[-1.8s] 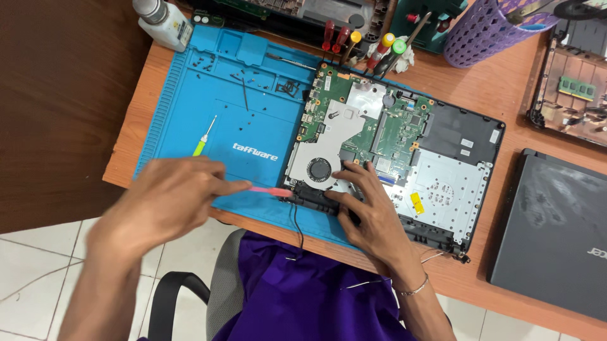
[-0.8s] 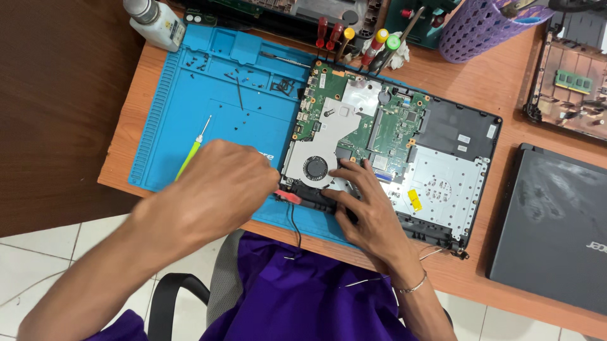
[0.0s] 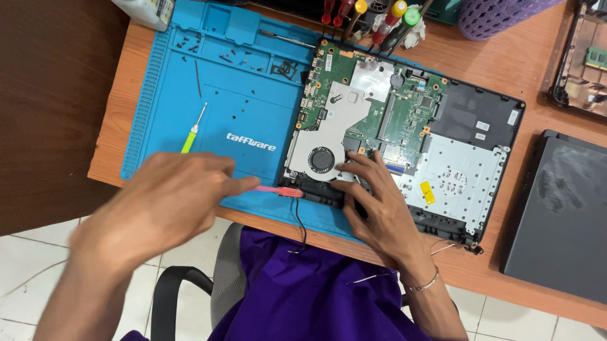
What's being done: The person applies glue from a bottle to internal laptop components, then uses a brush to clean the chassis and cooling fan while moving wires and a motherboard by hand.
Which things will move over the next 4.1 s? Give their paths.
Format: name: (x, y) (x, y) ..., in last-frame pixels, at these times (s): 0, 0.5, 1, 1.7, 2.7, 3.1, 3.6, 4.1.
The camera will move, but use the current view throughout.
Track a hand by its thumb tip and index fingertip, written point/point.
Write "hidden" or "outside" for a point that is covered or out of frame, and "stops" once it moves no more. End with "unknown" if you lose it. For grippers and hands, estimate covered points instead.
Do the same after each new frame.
pink-red toothbrush: (254, 188) (242, 177) (241, 193) (232, 191) (264, 151) (271, 156) (274, 157) (268, 134)
left hand: (216, 195)/(257, 169) (196, 191)/(236, 169) (206, 211)/(234, 188) (199, 210)/(223, 187) (241, 185)/(252, 154) (245, 187)/(259, 156) (246, 182)/(260, 152) (246, 163)/(255, 134)
right hand: (347, 203)/(335, 185) (349, 201)/(334, 181) (351, 202)/(333, 180) (348, 203)/(331, 182) (335, 189)/(335, 164) (332, 190)/(334, 164) (332, 188)/(337, 162) (314, 170)/(319, 133)

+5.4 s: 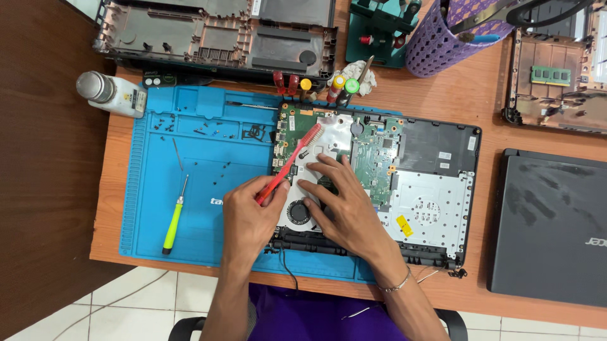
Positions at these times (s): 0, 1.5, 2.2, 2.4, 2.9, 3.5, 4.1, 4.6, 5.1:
pink-red toothbrush: (289, 164) (288, 169) (296, 167) (293, 165) (296, 167) (299, 160) (291, 167) (257, 159) (258, 158)
left hand: (285, 184)/(279, 185) (287, 188)/(281, 185) (285, 185)/(283, 182) (286, 184)/(281, 182) (287, 185)/(281, 189) (292, 182)/(282, 186) (282, 184)/(279, 181) (257, 176)/(258, 167) (257, 175)/(257, 167)
right hand: (306, 203)/(299, 183) (304, 202)/(294, 181) (303, 202)/(300, 178) (303, 203)/(300, 179) (306, 202)/(301, 180) (308, 203)/(302, 181) (303, 201)/(299, 178) (292, 186)/(290, 180) (295, 184)/(293, 178)

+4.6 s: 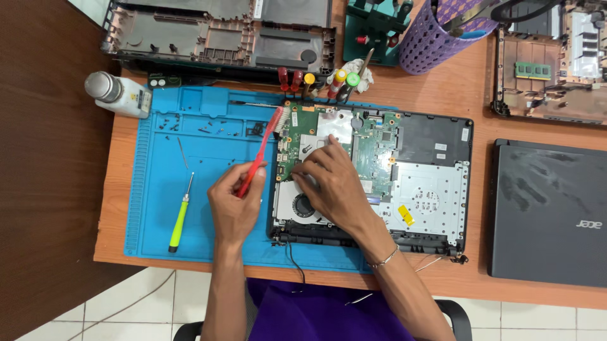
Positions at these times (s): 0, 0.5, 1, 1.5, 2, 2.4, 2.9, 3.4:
pink-red toothbrush: (261, 152) (262, 152) (289, 158) (288, 154) (287, 154) (286, 155) (294, 155) (288, 149)
left hand: (262, 169)/(262, 161) (262, 167)/(261, 161) (290, 178)/(287, 174) (290, 175)/(288, 178) (291, 174)/(288, 176) (291, 174)/(287, 175) stops
right hand: (296, 177)/(293, 172) (298, 175)/(296, 169) (304, 174)/(297, 170) (307, 177)/(296, 169) stops

